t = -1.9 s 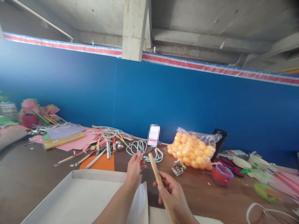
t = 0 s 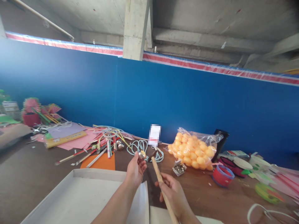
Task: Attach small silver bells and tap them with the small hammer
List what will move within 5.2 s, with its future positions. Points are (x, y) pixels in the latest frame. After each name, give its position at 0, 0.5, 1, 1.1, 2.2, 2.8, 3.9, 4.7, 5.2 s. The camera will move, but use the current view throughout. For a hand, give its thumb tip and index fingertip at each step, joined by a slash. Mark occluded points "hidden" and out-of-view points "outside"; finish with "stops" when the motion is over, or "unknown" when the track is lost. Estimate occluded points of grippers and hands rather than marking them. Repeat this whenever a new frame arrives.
small wooden-handled hammer: (162, 184) (161, 188) (162, 191) (161, 191) (161, 191) (160, 191) (160, 191) (164, 193) (164, 193)
orange ball covered with silver studs: (142, 155) (143, 156) (146, 155) (148, 155) (152, 157) (153, 158) (154, 161) (151, 159) (153, 161)
left hand: (138, 153)/(141, 154) (140, 152)/(143, 155) (143, 152)/(146, 153) (145, 153)/(147, 150) (154, 160)/(152, 151) (156, 161)/(151, 150) (156, 162)/(154, 155) (153, 158)/(151, 154) (155, 161)/(153, 157)
right hand: (160, 180)/(157, 174) (158, 184)/(155, 179) (159, 183)/(156, 180) (159, 184)/(155, 180) (159, 185)/(156, 181) (159, 185)/(156, 182) (159, 185)/(156, 180) (176, 172)/(174, 171) (181, 166)/(180, 166)

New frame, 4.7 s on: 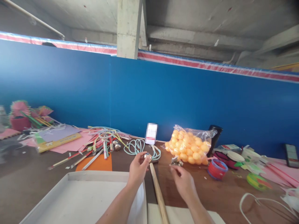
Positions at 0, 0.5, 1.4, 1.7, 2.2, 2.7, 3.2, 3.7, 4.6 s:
orange ball covered with silver studs: (148, 157) (150, 159) (152, 161) (153, 162) (154, 163) (157, 165) (161, 167) stops
left hand: (150, 156)/(148, 153) (152, 159)/(150, 155) (155, 160)/(152, 156) (155, 159)/(152, 156) (154, 159)/(155, 158) (155, 161)/(158, 162) (160, 165)/(163, 165) stops
right hand: (173, 169)/(170, 168) (178, 162)/(176, 163) (180, 159)/(179, 160) (179, 159)/(179, 160) (174, 164)/(174, 162) (172, 165)/(170, 164) (166, 167)/(165, 167) (167, 168)/(166, 170) (167, 168)/(166, 171)

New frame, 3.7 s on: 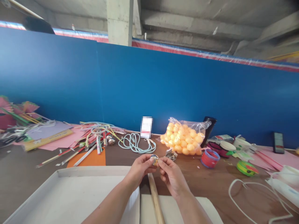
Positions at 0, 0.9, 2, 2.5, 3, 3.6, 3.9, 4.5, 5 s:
small wooden-handled hammer: (153, 187) (153, 187) (153, 187) (153, 187) (153, 187) (149, 176) (153, 176) (149, 170) (149, 171)
orange ball covered with silver studs: (155, 160) (154, 161) (155, 161) (154, 160) (155, 160) (140, 149) (136, 149) (133, 147) (133, 148)
left hand: (154, 158)/(156, 158) (154, 159)/(156, 158) (154, 159)/(156, 158) (155, 159)/(156, 158) (156, 159)/(156, 157) (140, 147)/(140, 148) (136, 146)/(135, 146) stops
right hand: (160, 160)/(159, 162) (160, 160)/(160, 163) (160, 161)/(160, 162) (160, 161)/(160, 161) (159, 159)/(157, 157) (154, 183)/(153, 177) (154, 174)/(153, 175) (150, 173)/(150, 166) (150, 174)/(150, 168)

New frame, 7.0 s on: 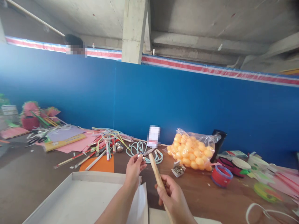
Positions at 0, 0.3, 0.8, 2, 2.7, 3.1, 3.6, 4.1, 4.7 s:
small wooden-handled hammer: (159, 180) (160, 181) (161, 179) (163, 186) (156, 195) stops
orange ball covered with silver studs: (141, 157) (141, 157) (139, 157) (140, 158) (145, 159) (161, 171) (163, 173) (158, 169) (156, 168)
left hand: (142, 155)/(140, 154) (142, 155)/(140, 154) (141, 154)/(139, 154) (141, 155)/(140, 154) (147, 157)/(146, 157) (163, 169)/(164, 168) (164, 171)/(166, 169) (160, 166)/(159, 166) (158, 164)/(156, 165)
right hand: (158, 185)/(157, 179) (159, 185)/(157, 179) (160, 184)/(159, 178) (162, 187)/(160, 186) (162, 181)/(161, 180) (164, 177)/(165, 166) (165, 176)/(164, 168) (172, 174)/(171, 167) (178, 168)/(178, 168)

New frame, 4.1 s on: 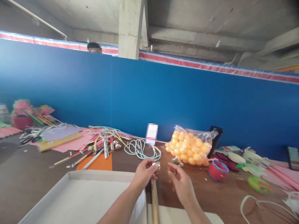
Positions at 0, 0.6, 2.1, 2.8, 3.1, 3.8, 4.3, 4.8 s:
right hand: (170, 170)/(169, 163) (176, 164)/(176, 164) (163, 168)/(161, 168) (164, 168)/(163, 170) stops

